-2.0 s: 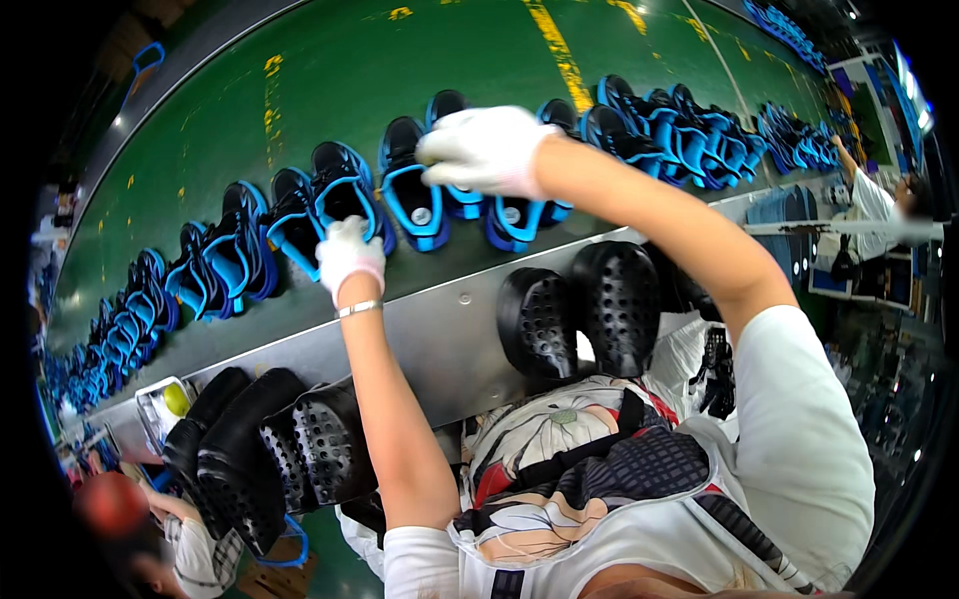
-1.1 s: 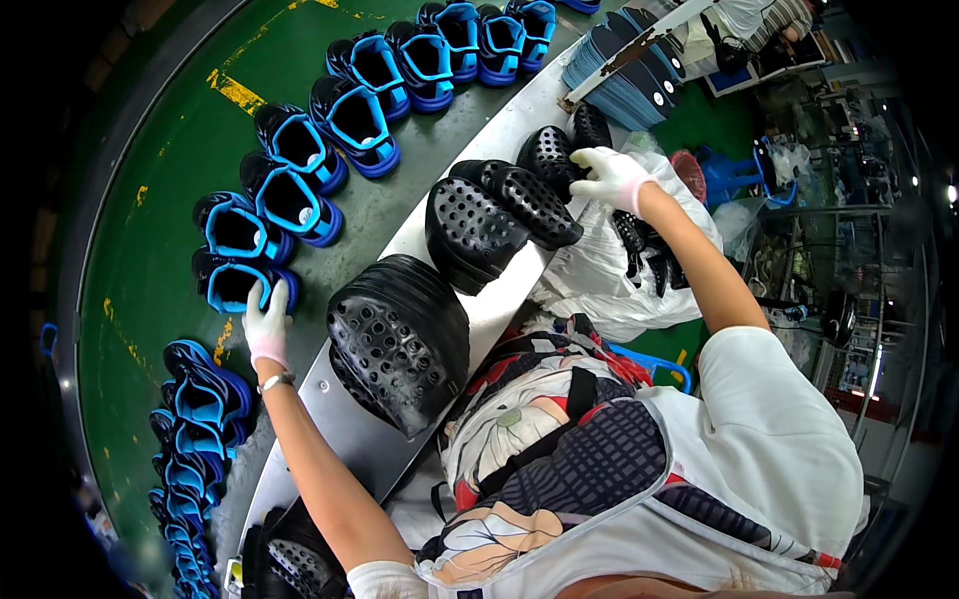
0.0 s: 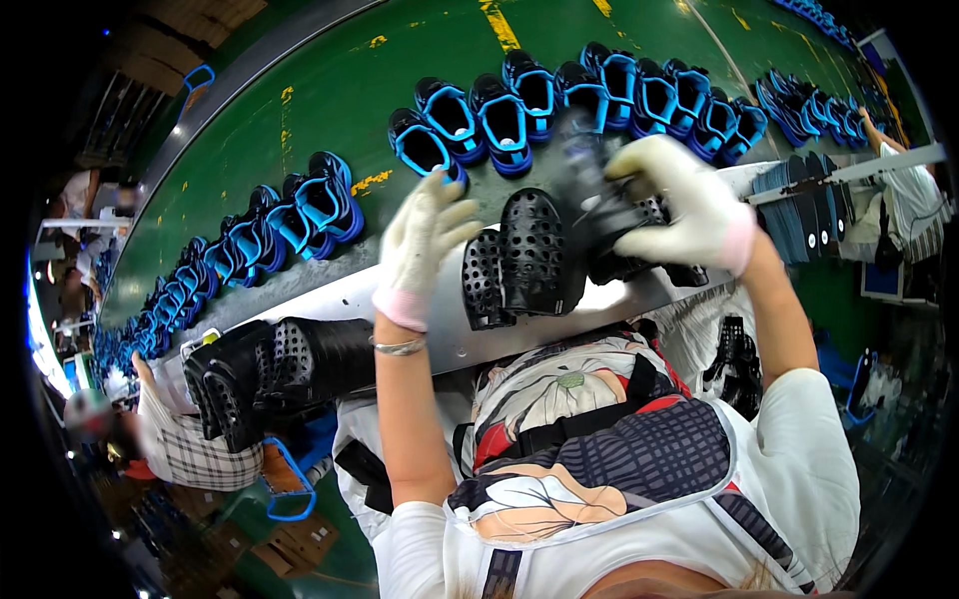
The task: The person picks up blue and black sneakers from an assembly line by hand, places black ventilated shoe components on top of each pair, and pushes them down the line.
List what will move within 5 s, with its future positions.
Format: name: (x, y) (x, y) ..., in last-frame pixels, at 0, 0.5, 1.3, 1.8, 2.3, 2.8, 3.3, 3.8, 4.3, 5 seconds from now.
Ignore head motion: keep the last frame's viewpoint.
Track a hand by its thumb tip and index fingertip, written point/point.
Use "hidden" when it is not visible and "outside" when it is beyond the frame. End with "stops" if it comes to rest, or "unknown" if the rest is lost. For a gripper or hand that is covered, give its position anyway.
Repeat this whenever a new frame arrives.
black and blue sneaker: (426, 150) (426, 150) (421, 142) (421, 147) (411, 140) (381, 162) stops
black perforated shoe insert: (596, 177) (395, 214) hidden hidden hidden hidden hidden hidden hidden hidden
black perforated shoe insert: (755, 232) (755, 232) (755, 232) (755, 232) (755, 232) (755, 232) (755, 232) (756, 171) (456, 211) (453, 132)
left hand: (414, 193)/(438, 177) (355, 182)/(374, 164) (451, 182)/(440, 169) (463, 176)/(457, 185) (460, 179)/(443, 181) (417, 209)/(395, 183) (421, 256)/(408, 245) (433, 218)/(422, 204) (419, 193)/(450, 174) (464, 161)/(445, 143)
right hand: (635, 236)/(629, 169) (418, 240)/(459, 204) (439, 156)/(444, 153) (428, 162)/(434, 156) (414, 159)/(422, 150) (798, 210)/(795, 210) (747, 248)/(758, 230) (760, 206)/(772, 178) (497, 240)/(490, 189) (467, 141)/(499, 128)

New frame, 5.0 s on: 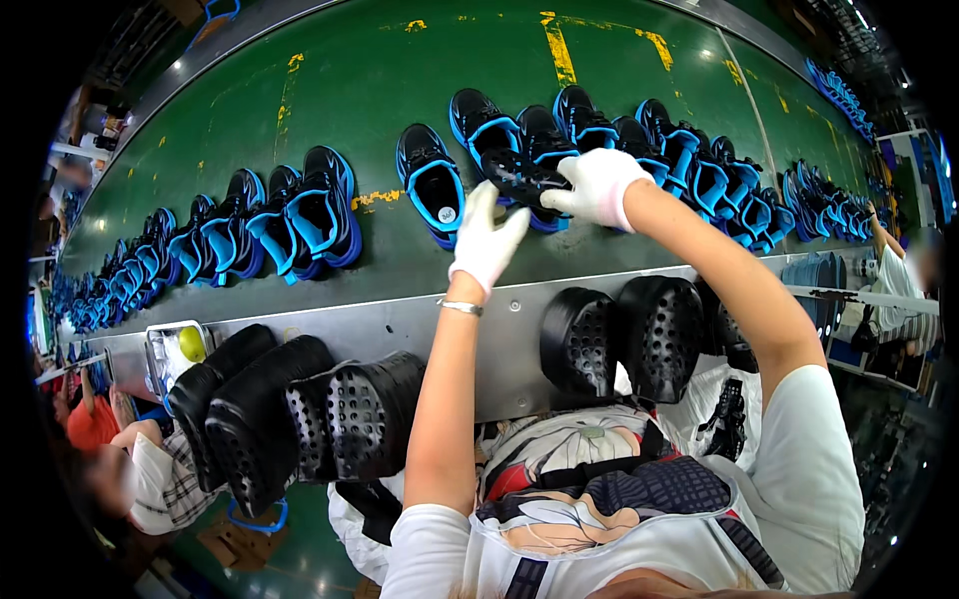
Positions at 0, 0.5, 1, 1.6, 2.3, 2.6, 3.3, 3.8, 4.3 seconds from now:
black and blue sneaker: (485, 132) (474, 135) (474, 137) (471, 168) (453, 171) stops
black and blue sneaker: (545, 153) (545, 153) (545, 153) (545, 153) (545, 153) (545, 153) (545, 153) (545, 153) (509, 155)
black perforated shoe insert: (758, 316) (758, 316) (758, 316) (758, 316) (753, 306) (787, 308) (546, 285) (552, 204) hidden
left hand: (527, 213)/(504, 183) (509, 191)/(502, 191) (504, 192)/(499, 190) (486, 218)/(471, 194) (488, 295)/(477, 277) (505, 305)/(489, 284) (498, 239)/(526, 229) (518, 224)/(506, 208) (548, 220)/(538, 213)
right hand: (547, 200)/(579, 190) (478, 159)/(493, 156) (467, 154)/(479, 150) (752, 199)/(752, 194) (738, 327)/(752, 303) (775, 317)/(790, 295) (592, 331)/(604, 286) (562, 217)/(584, 213) (518, 182)/(531, 182)

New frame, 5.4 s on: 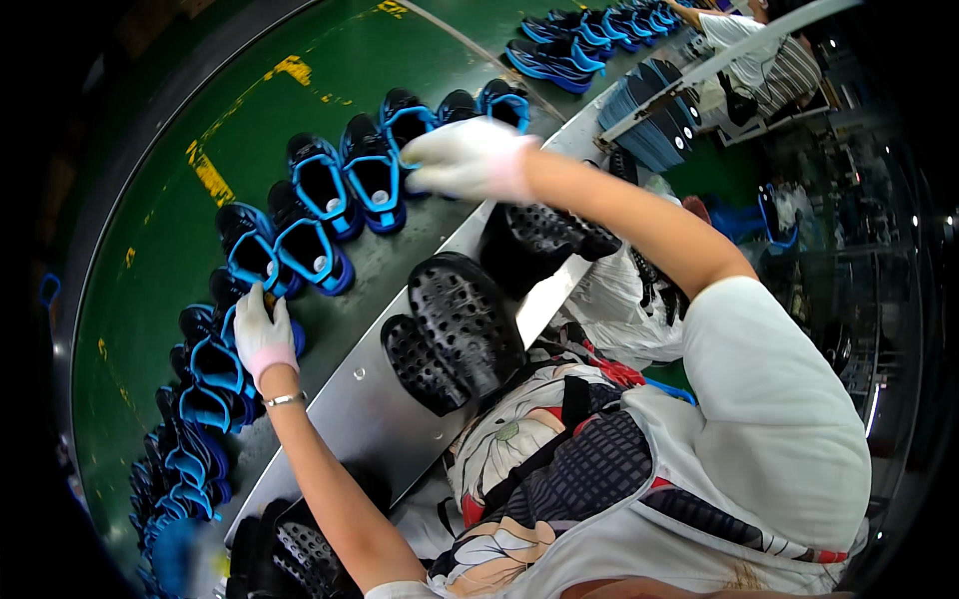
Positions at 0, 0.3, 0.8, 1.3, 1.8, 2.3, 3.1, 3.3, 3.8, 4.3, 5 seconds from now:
black and blue sneaker: (252, 310) (228, 345) stops
black and blue sneaker: (255, 252) (243, 273) (250, 279) (249, 290) (249, 290) (249, 290) (257, 296) (257, 299) (259, 296) (259, 282) (255, 299)
black perforated shoe insert: (620, 179) (620, 179) (625, 172) (627, 140) (346, 384) (268, 353) (256, 322) hidden hidden hidden hidden
left hand: (276, 307)/(257, 289) (287, 298)/(271, 286) (301, 326)/(278, 305) (303, 347)/(281, 330) (322, 386)/(340, 329) (266, 352)/(287, 322) (317, 314)/(300, 310) (315, 317)/(294, 315) (322, 309)/(312, 311) (313, 306)/(312, 309) (268, 303)/(261, 314)
right hand: (417, 185)/(412, 171) (625, 173)/(622, 165) (614, 190)/(616, 171) (624, 168)/(627, 140) (408, 389)/(366, 337) (303, 352)/(321, 314) (287, 300)/(292, 284) (292, 311)/(287, 301) (274, 307)/(280, 294) (258, 298)/(260, 289) (266, 302)/(264, 267)

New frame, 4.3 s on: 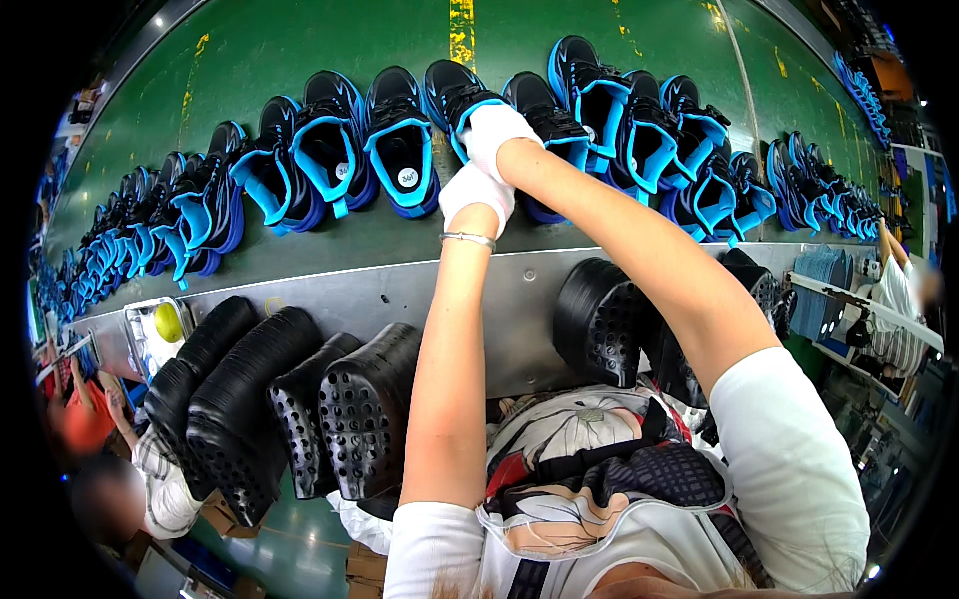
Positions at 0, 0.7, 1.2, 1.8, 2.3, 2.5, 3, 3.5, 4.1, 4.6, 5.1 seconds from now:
black and blue sneaker: (463, 117) (450, 128) (449, 131) (405, 134) stops
black and blue sneaker: (545, 142) (545, 142) (545, 142) (517, 141) (526, 101) (518, 110) (484, 119) (484, 119) (484, 119) (484, 119) (491, 131)
black and blue sneaker: (646, 138) (646, 138) (646, 138) (620, 129) (660, 131) (631, 120) stops
black perforated shoe insert: (784, 308) (784, 308) (784, 308) (784, 308) (784, 308) (784, 308) (784, 308) (789, 304) (751, 313) (596, 201) (518, 123)
left hand: (498, 185)/(488, 184) (460, 144)/(438, 145) (451, 141)/(441, 152) (554, 213)/(541, 189) (567, 94)/(547, 110) (563, 117)/(543, 125) (533, 186)/(516, 152) (530, 250)/(511, 227) (712, 224)/(713, 198) (523, 131)/(509, 129) (471, 96)/(460, 87)
right hand: (453, 131)/(455, 124) (465, 143)/(483, 111) (466, 132)/(473, 119) (567, 165)/(570, 144) (627, 150)/(620, 132) (713, 176)/(707, 157) (777, 311)/(779, 302) (761, 310)/(774, 295) (754, 352)/(761, 279) (616, 231)/(631, 204) (545, 137)/(553, 128)

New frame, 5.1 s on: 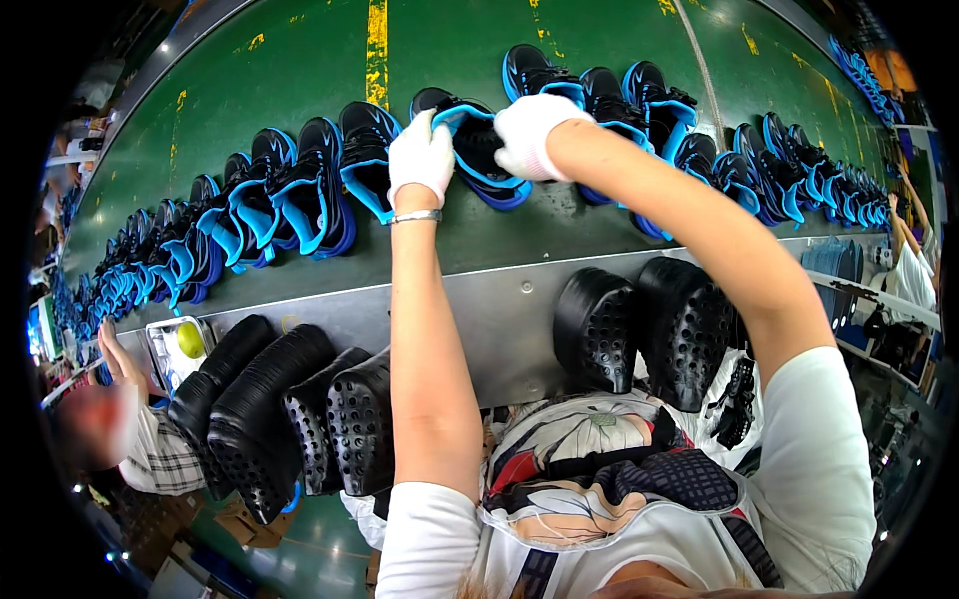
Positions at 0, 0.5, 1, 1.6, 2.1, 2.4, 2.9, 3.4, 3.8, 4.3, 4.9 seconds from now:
black and blue sneaker: (470, 148) (459, 136) (459, 127) (416, 143) stops
black and blue sneaker: (542, 90) (542, 90) (542, 90) (518, 98) (491, 97) (538, 113) (529, 113) (511, 110) (567, 120) stops
black and blue sneaker: (733, 183) hidden hidden (727, 204) (688, 162) (724, 137) stops
black perforated shoe insert: (788, 296) (788, 296) (788, 296) (788, 296) (788, 296) (788, 296) (791, 302) (788, 293) (836, 282) (699, 280) (615, 158)
left hand: (442, 120)/(434, 110) (527, 196)/(504, 177) (527, 176)/(507, 177) (529, 152)/(521, 120) (524, 168)/(513, 147) (573, 176)/(560, 163) (552, 170)/(534, 139) (542, 163)/(527, 140) (716, 191)/(685, 150) (695, 280)/(683, 234) (609, 205)/(595, 170)
right hand: (514, 156)/(524, 145) (474, 157)/(477, 151) (466, 157)/(470, 146) (731, 194)/(723, 185) (691, 187)/(692, 176) (768, 175)/(764, 168) (783, 313)/(787, 302) (778, 313)/(786, 308) (823, 314)/(837, 302) (736, 336)/(731, 284) (643, 174)/(658, 173)

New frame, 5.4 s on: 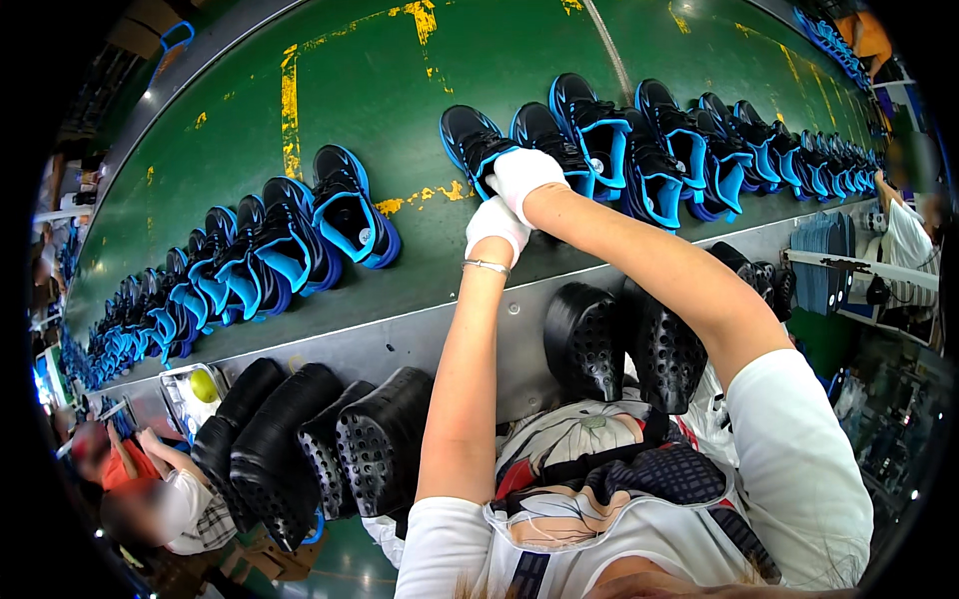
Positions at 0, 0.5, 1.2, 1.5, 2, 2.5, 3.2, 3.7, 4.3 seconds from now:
black and blue sneaker: (478, 153) (475, 154) (495, 169) (475, 170) (478, 168) (443, 191) (400, 199) (408, 204) (408, 204)
black perforated shoe insert: (771, 293) (771, 293) (771, 293) (771, 293) (771, 293) (771, 293) (748, 277) (748, 229) (530, 263)
left hand: (525, 212)/(515, 213) (528, 212)/(516, 212) (480, 190)/(453, 188) (493, 189)/(466, 200) (478, 184)/(458, 197) (459, 225)/(429, 213) (418, 217)/(388, 194) (736, 232)/(707, 202) (534, 255)/(529, 221)
right hand: (494, 180)/(503, 179) (490, 175)/(492, 172) (520, 157)/(527, 146) (499, 183)/(508, 162) (491, 178)/(501, 163) (821, 244)/(818, 231) (758, 304)/(767, 285) (802, 313)/(813, 270) (630, 310)/(627, 276)

